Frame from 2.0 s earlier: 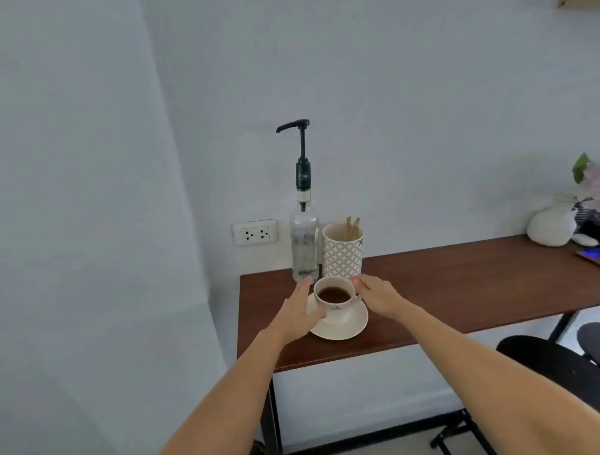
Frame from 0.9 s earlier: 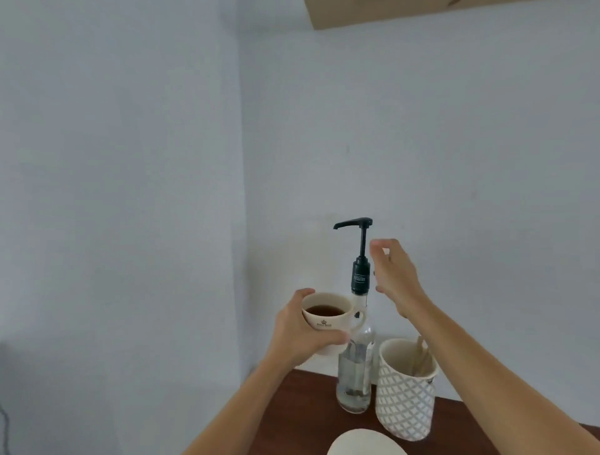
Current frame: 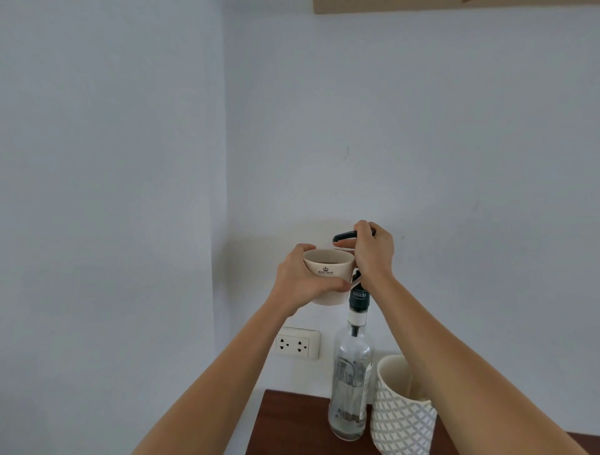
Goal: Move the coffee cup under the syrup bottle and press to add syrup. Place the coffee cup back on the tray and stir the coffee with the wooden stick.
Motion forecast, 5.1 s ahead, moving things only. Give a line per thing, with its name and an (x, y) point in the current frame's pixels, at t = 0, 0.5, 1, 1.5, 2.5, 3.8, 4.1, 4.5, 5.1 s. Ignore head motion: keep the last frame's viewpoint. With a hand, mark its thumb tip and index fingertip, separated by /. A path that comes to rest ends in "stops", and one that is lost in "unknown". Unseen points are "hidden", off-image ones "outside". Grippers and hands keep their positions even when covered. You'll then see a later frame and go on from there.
white coffee cup: (329, 274) (329, 274) (331, 273) (329, 273) (329, 274) (382, 449) outside outside outside
left hand: (350, 284)/(321, 249) (350, 283)/(321, 250) (352, 282)/(322, 248) (350, 282)/(320, 249) (350, 281)/(321, 250) outside/(380, 414) outside outside outside/(363, 452)
right hand: (357, 231)/(349, 240) (359, 235)/(355, 245) (359, 227)/(353, 238) (359, 232)/(353, 243) (358, 233)/(353, 244) (417, 412)/(389, 414) outside outside (425, 370)/(432, 379)

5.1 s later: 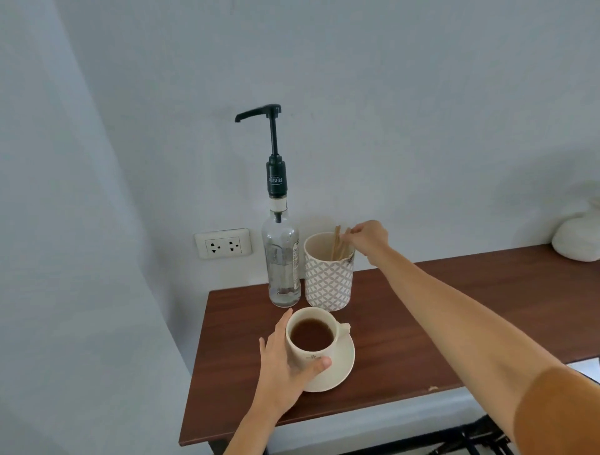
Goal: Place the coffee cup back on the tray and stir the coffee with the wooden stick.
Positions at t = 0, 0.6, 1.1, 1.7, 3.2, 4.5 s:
wooden stir stick: (344, 246) (340, 229) (300, 314) (319, 314) (300, 317) (306, 309)
right hand: (344, 238)/(348, 244) (354, 195)/(356, 210) (307, 286)/(309, 302) (316, 276)/(324, 295) (305, 276)/(310, 295) (308, 277)/(315, 298)

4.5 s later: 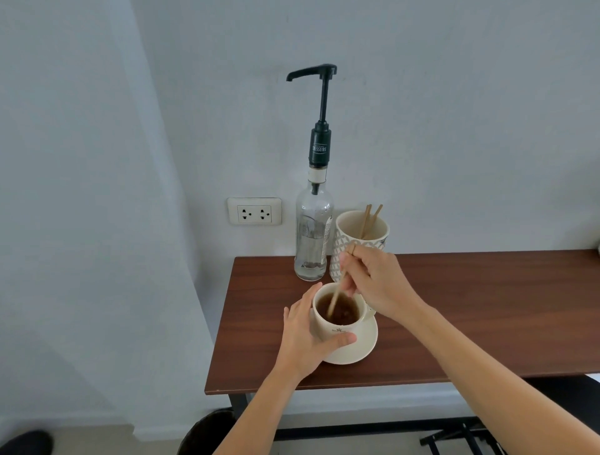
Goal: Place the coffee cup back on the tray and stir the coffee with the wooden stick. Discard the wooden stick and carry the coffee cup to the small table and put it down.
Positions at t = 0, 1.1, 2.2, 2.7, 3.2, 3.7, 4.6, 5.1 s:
white coffee cup: (338, 311) (335, 311) (348, 314) (348, 314) (348, 314) (338, 314) (339, 342) (316, 360)
white saucer: (344, 334) (344, 334) (344, 334) (344, 334) (344, 334) (341, 334) (339, 361) (316, 379)
wooden stir stick: (340, 282) (400, 272) (152, 405) (134, 424) hidden hidden hidden hidden
left hand: (358, 334)/(326, 284) (364, 336)/(332, 282) (139, 299)/(103, 292) (146, 297)/(107, 292) (230, 304)/(216, 271) (356, 339)/(320, 275) (336, 396)/(299, 328) (304, 423)/(273, 355)
right hand: (344, 251)/(349, 273) (423, 245)/(408, 263) (178, 389)/(166, 400) (175, 404)/(179, 397) (328, 351)/(314, 367) (363, 334)/(371, 322) (352, 383)/(374, 347) (335, 407)/(348, 364)

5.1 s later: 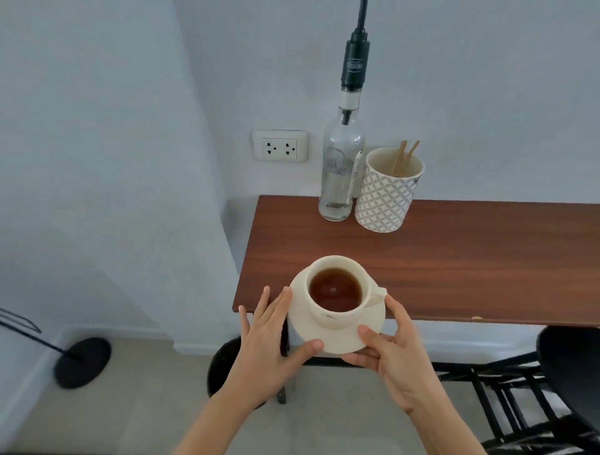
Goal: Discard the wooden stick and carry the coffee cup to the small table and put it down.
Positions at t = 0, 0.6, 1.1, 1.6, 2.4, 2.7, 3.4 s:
white coffee cup: (337, 293) (74, 419) hidden hidden hidden hidden outside
white saucer: (337, 308) outside hidden hidden hidden hidden hidden
left hand: (323, 339)/(296, 282) outside unknown
right hand: (353, 332)/(368, 296) outside/(91, 419) unknown

